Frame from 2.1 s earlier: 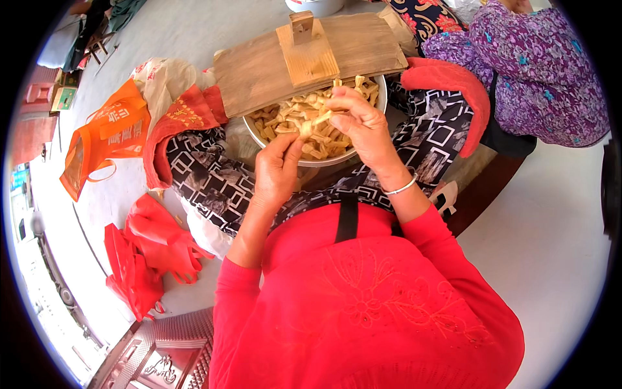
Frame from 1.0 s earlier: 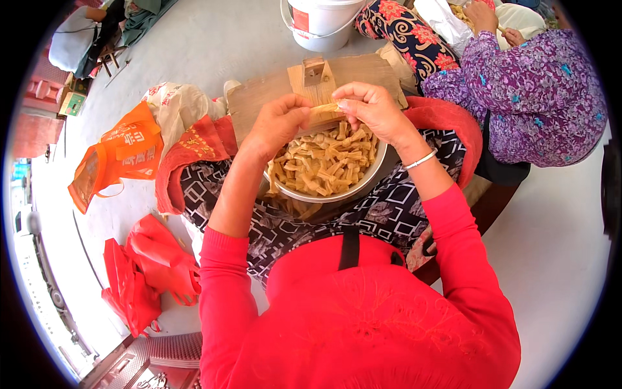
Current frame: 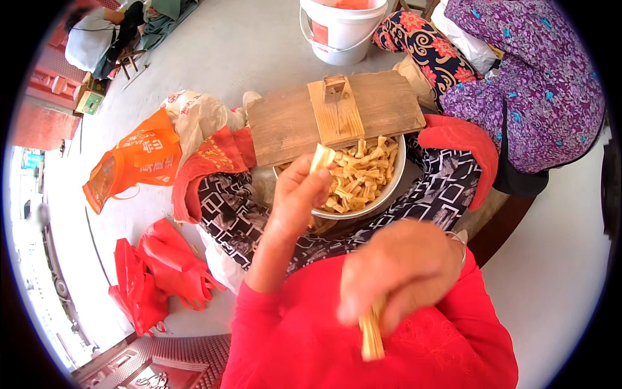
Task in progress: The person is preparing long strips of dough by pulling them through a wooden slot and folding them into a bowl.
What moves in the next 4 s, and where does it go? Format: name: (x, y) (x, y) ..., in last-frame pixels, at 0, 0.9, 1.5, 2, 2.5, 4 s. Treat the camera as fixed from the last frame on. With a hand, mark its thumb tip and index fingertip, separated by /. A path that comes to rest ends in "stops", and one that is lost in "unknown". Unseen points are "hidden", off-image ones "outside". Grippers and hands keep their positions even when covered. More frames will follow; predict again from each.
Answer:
long yellow dough strip: (322, 159) (344, 222) (357, 194) (334, 176) (323, 186) (325, 184)
left hand: (324, 168)/(329, 163) (341, 229)/(345, 229) (350, 206)/(346, 207) (328, 181)/(327, 173) (321, 187)/(328, 200) (320, 193)/(325, 204)
right hand: (382, 314)/(350, 299) (345, 202)/(345, 170) (373, 191)/(374, 185) (346, 179)/(345, 176) (337, 189)/(330, 171) (340, 193)/(341, 178)

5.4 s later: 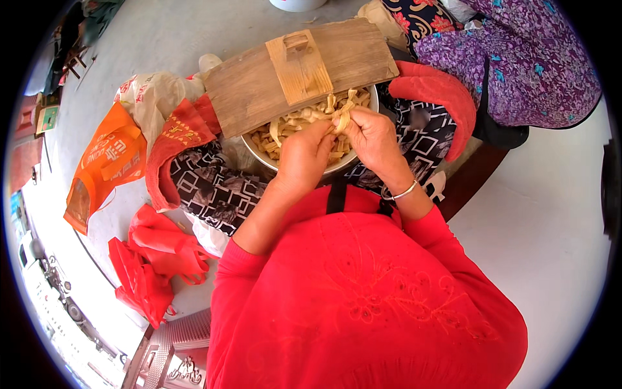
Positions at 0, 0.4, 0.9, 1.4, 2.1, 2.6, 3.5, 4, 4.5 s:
long yellow dough strip: (341, 119) (336, 130) (321, 138) (325, 119) (299, 81) (268, 96) (305, 151) (325, 176) (324, 114)
knotted yellow dough piece: hidden hidden hidden hidden (314, 81) (315, 147) hidden hidden hidden
left hand: (334, 136)/(336, 127) (334, 137)/(335, 118) (305, 147)/(307, 143) (314, 122)/(314, 123) (280, 78)/(280, 77) (261, 107)/(270, 97) (301, 158)/(307, 156) (319, 130)/(313, 141) (329, 130)/(334, 126)
right hand: (339, 120)/(338, 122) (331, 130)/(323, 128) (335, 127)/(336, 121) (329, 111)/(326, 115) (322, 71)/(324, 73) (332, 132)/(323, 127) (325, 138)/(321, 125) (320, 172)/(311, 181) (326, 110)/(322, 102)

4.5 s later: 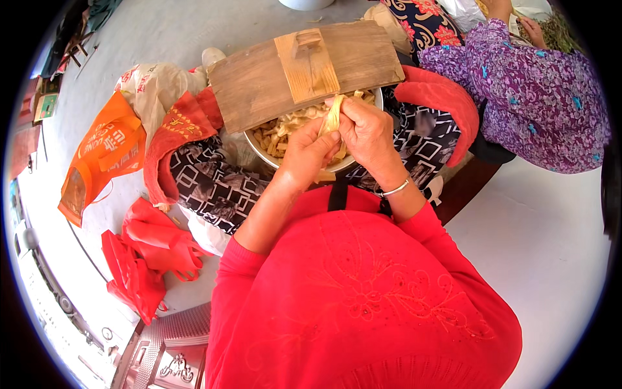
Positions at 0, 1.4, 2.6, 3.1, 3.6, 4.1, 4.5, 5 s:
long yellow dough strip: (332, 117) (327, 128) (319, 102) (312, 82) (322, 116) (336, 122) (331, 111) (333, 136)
left hand: (336, 132)/(341, 129) (320, 141)/(318, 139) (301, 101)/(308, 103) (296, 76)/(294, 80) (322, 102)/(324, 108) (318, 116)/(329, 122) (328, 131)/(332, 130) (326, 147)/(328, 125)
right hand: (335, 112)/(331, 104) (330, 134)/(329, 114) (338, 100)/(333, 98) (332, 81)/(330, 77) (318, 91)/(329, 97) (325, 125)/(310, 122) (331, 112)/(324, 98) (331, 132)/(319, 136)

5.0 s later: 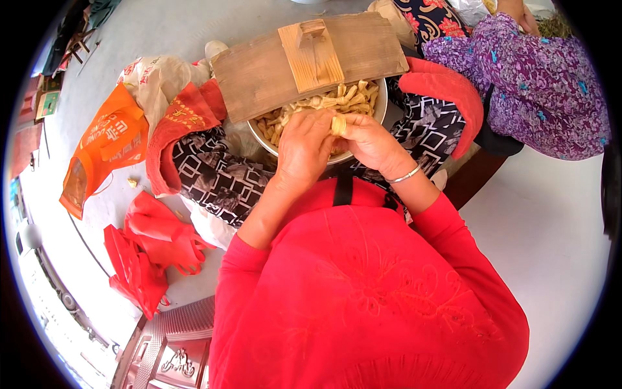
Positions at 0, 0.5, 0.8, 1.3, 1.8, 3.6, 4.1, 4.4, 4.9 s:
long yellow dough strip: (338, 125) (338, 105) (332, 118) (335, 122) (342, 112) (64, 199) hidden hidden hidden
left hand: (331, 136)/(334, 113) (330, 106)/(339, 110) (330, 130)/(333, 139) (336, 128)/(333, 118) (321, 125)/(326, 121) (61, 211)/(57, 203) (265, 164)/(263, 164) (291, 156)/(288, 148) (300, 209)/(297, 203)
right hand: (336, 122)/(324, 125) (343, 115)/(339, 115) (347, 95)/(340, 93) (346, 121)/(350, 128) (357, 111)/(359, 115) (326, 152)/(322, 146) (327, 157)/(325, 153) (326, 157)/(324, 150) (319, 200)/(310, 180)

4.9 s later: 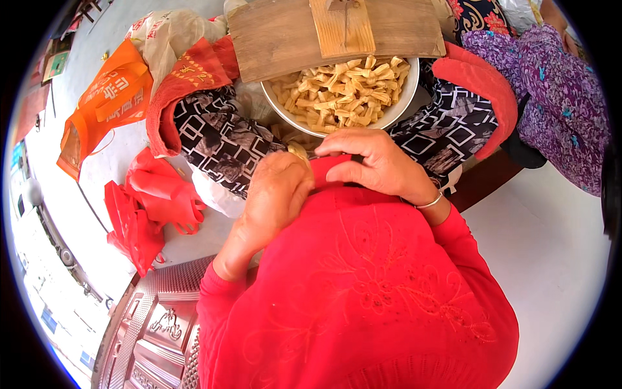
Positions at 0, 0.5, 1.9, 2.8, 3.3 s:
long yellow dough strip: (297, 153) (307, 140) (381, 130) (374, 94) (369, 76)
left hand: (307, 183)/(305, 177) (137, 104)/(156, 137) (361, 91)/(371, 107) (363, 97)/(371, 79) (358, 75)/(363, 90)
right hand: (331, 178)/(323, 153) (440, 155)/(440, 149) (366, 127)/(346, 122) (372, 89)/(354, 93) (372, 82)/(371, 77)

